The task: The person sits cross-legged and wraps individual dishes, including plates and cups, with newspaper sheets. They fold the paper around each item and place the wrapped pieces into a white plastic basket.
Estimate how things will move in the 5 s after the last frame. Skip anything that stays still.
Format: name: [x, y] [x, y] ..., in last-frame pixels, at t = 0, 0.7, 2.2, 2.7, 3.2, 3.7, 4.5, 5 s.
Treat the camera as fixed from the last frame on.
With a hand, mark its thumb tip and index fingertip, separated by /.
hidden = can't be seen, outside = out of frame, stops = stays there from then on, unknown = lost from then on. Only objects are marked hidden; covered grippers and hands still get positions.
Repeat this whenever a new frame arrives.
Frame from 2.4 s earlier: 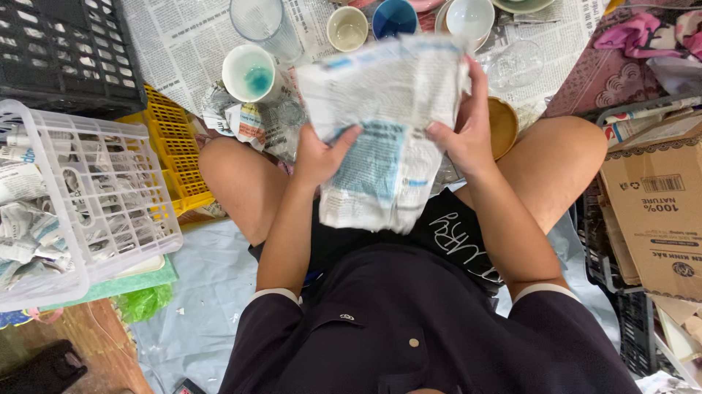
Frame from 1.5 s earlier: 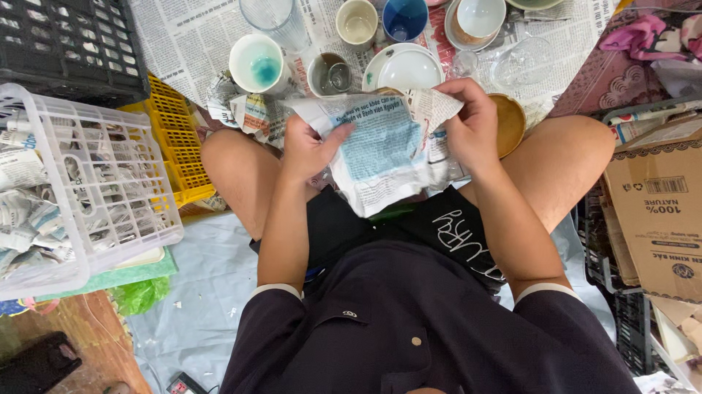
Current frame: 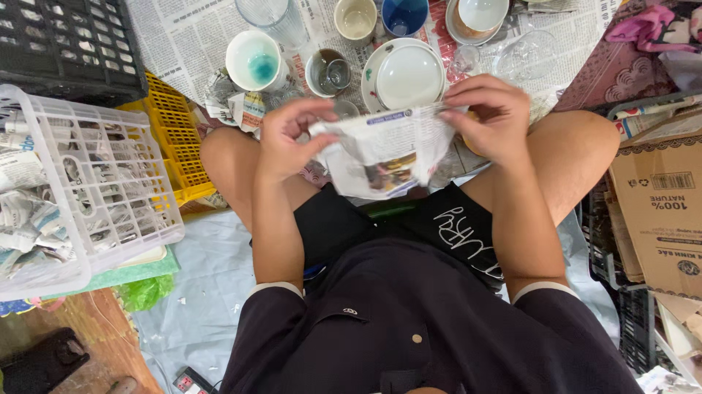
newspaper sheet with blue text box: [382, 151] [395, 178] [404, 164] [400, 157] [407, 140] [398, 104] [400, 138] [395, 136]
left hand: [337, 138]/[331, 104] [389, 159]/[382, 146] [388, 151]/[383, 145] [375, 137]/[367, 138] [364, 124]/[364, 126] [356, 118]/[356, 109] [346, 129]/[356, 130] [349, 120]/[351, 96]
right hand: [445, 114]/[449, 102] [420, 131]/[418, 124] [445, 114]/[449, 113] [445, 109]/[450, 107] [472, 96]/[475, 60] [421, 118]/[420, 103] [432, 119]/[424, 114] [439, 123]/[426, 128]

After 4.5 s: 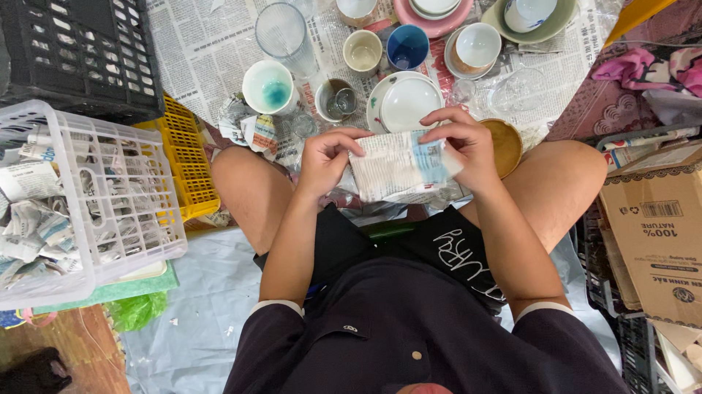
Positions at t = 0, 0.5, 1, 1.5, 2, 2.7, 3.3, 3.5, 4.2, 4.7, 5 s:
newspaper sheet with blue text box: [400, 162] [397, 159] [395, 156] [398, 144] [393, 161] [403, 166] [399, 186] [392, 184] [400, 169] [392, 141] [389, 140]
left hand: [350, 152]/[360, 154] [355, 144]/[357, 123] [363, 145]/[366, 134] [368, 149]/[368, 144] [367, 147]/[367, 132] [377, 153]/[373, 150] [388, 173]/[383, 151] [399, 171]/[395, 158] [381, 165]/[381, 158] [373, 145]/[371, 139] [374, 146]/[372, 136]
right hand: [430, 145]/[423, 141] [437, 148]/[426, 153] [420, 149]/[420, 139] [428, 139]/[429, 133] [416, 152]/[415, 146] [432, 134]/[423, 128] [418, 150]/[409, 144] [408, 155]/[404, 149] [419, 154]/[424, 133] [398, 177]/[401, 135] [404, 146]/[403, 140]

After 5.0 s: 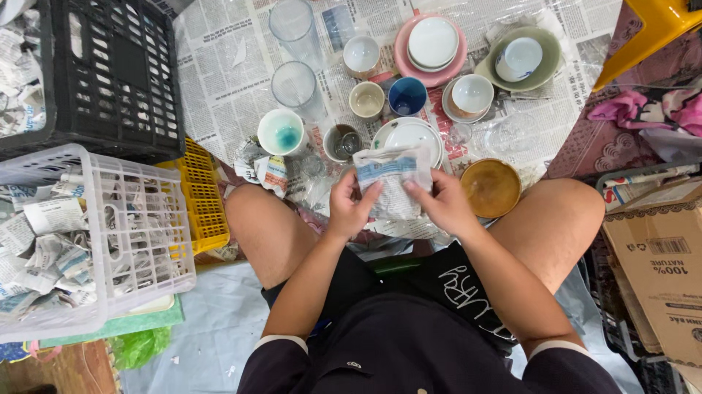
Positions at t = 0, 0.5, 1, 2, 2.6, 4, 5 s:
newspaper sheet with blue text box: [392, 182] [393, 197] [392, 204] [395, 209] [399, 216] [398, 196] [397, 201]
left hand: [378, 187]/[376, 178] [372, 190]/[375, 180] [359, 199]/[373, 201] [388, 200]/[386, 190] [392, 208]/[388, 202] [381, 191]/[382, 181] [384, 191]/[389, 184]
right hand: [406, 187]/[405, 181] [417, 190]/[409, 179] [426, 193]/[414, 194] [405, 193]/[404, 186] [412, 190]/[406, 186] [412, 188]/[407, 178] [423, 203]/[404, 210]

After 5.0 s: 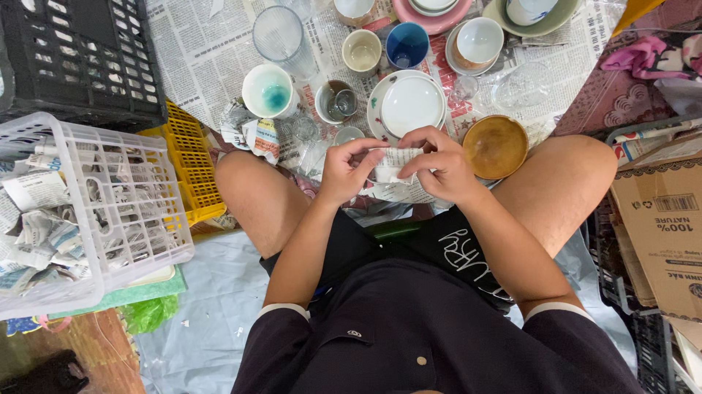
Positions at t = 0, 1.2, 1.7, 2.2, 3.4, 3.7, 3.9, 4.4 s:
newspaper sheet with blue text box: [395, 165] [389, 154] [389, 154] [390, 165] [390, 156] [389, 150] [378, 159] [135, 263]
left hand: [381, 154]/[387, 147] [374, 151]/[377, 150] [371, 148]/[381, 145] [383, 159]/[385, 152] [382, 160]/[385, 149] [378, 152]/[383, 145] [365, 156]/[369, 157] [133, 299]/[117, 300]
right hand: [423, 167]/[402, 175] [405, 158]/[402, 146] [401, 159]/[399, 148] [401, 158]/[396, 152] [400, 161]/[392, 140] [398, 156]/[394, 140] [395, 171]/[397, 133] [325, 277]/[309, 246]

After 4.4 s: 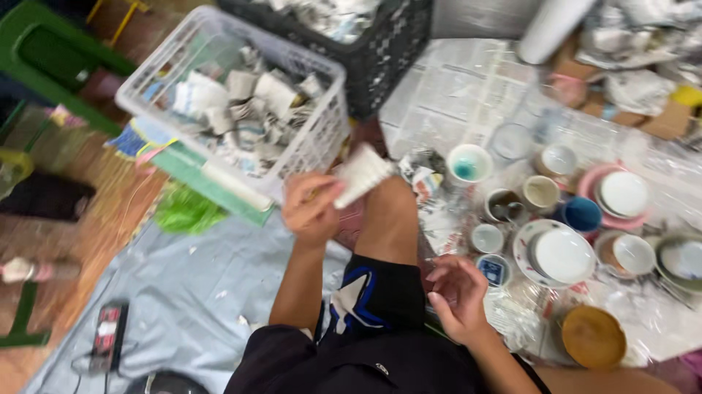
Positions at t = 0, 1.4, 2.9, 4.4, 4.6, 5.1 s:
newspaper sheet with colour photo: [422, 171] [410, 142] [574, 287] [579, 285] [609, 289] [564, 279]
small light blue floral bowl: hidden hidden hidden [574, 259] [601, 254] [677, 174]
left hand: [328, 192]/[339, 186] [413, 167]/[413, 160] [576, 309]/[563, 285] [555, 290]/[610, 288] [566, 268]/[606, 250] [654, 191]/[663, 183]
right hand: [432, 294]/[461, 263] [407, 280]/[423, 254] [577, 320]/[594, 271] [596, 310]/[570, 277] [630, 326]/[610, 287] [571, 299]/[583, 286]

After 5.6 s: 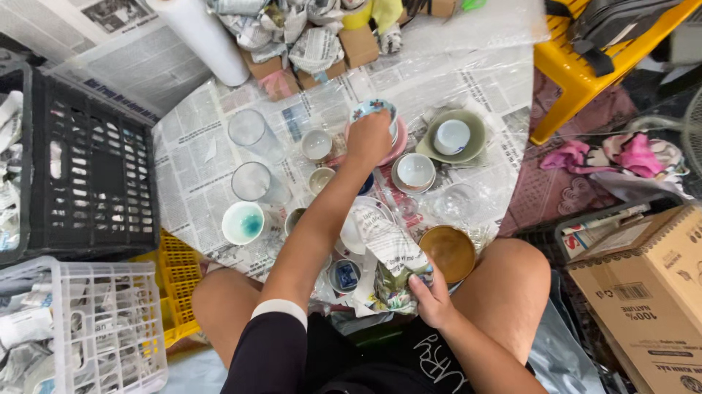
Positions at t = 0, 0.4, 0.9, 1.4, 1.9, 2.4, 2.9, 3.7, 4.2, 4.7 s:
newspaper sheet with colour photo: [395, 257] [375, 261] [372, 254] [335, 290] [341, 279] [363, 297] [363, 291] [335, 264] [368, 281] [360, 279]
small light blue floral bowl: [374, 115] [378, 117] [371, 134] [371, 134] [371, 134] hidden hidden hidden hidden hidden
left hand: [384, 126]/[386, 122] [391, 135]/[389, 129] [344, 181]/[368, 182] [342, 309]/[338, 286] [309, 279]/[310, 279] [328, 301]/[329, 298] [327, 303]/[325, 292] [316, 289]/[317, 283] [337, 307]/[340, 304] [348, 317]/[351, 306]
right hand: [412, 277]/[408, 251] [398, 281]/[395, 261] [391, 295]/[412, 253] [368, 303]/[373, 292] [392, 271]/[402, 270] [413, 256]/[411, 263] [422, 255]/[420, 259] [387, 276]/[386, 276] [412, 260]/[407, 257] [411, 259]/[406, 261]

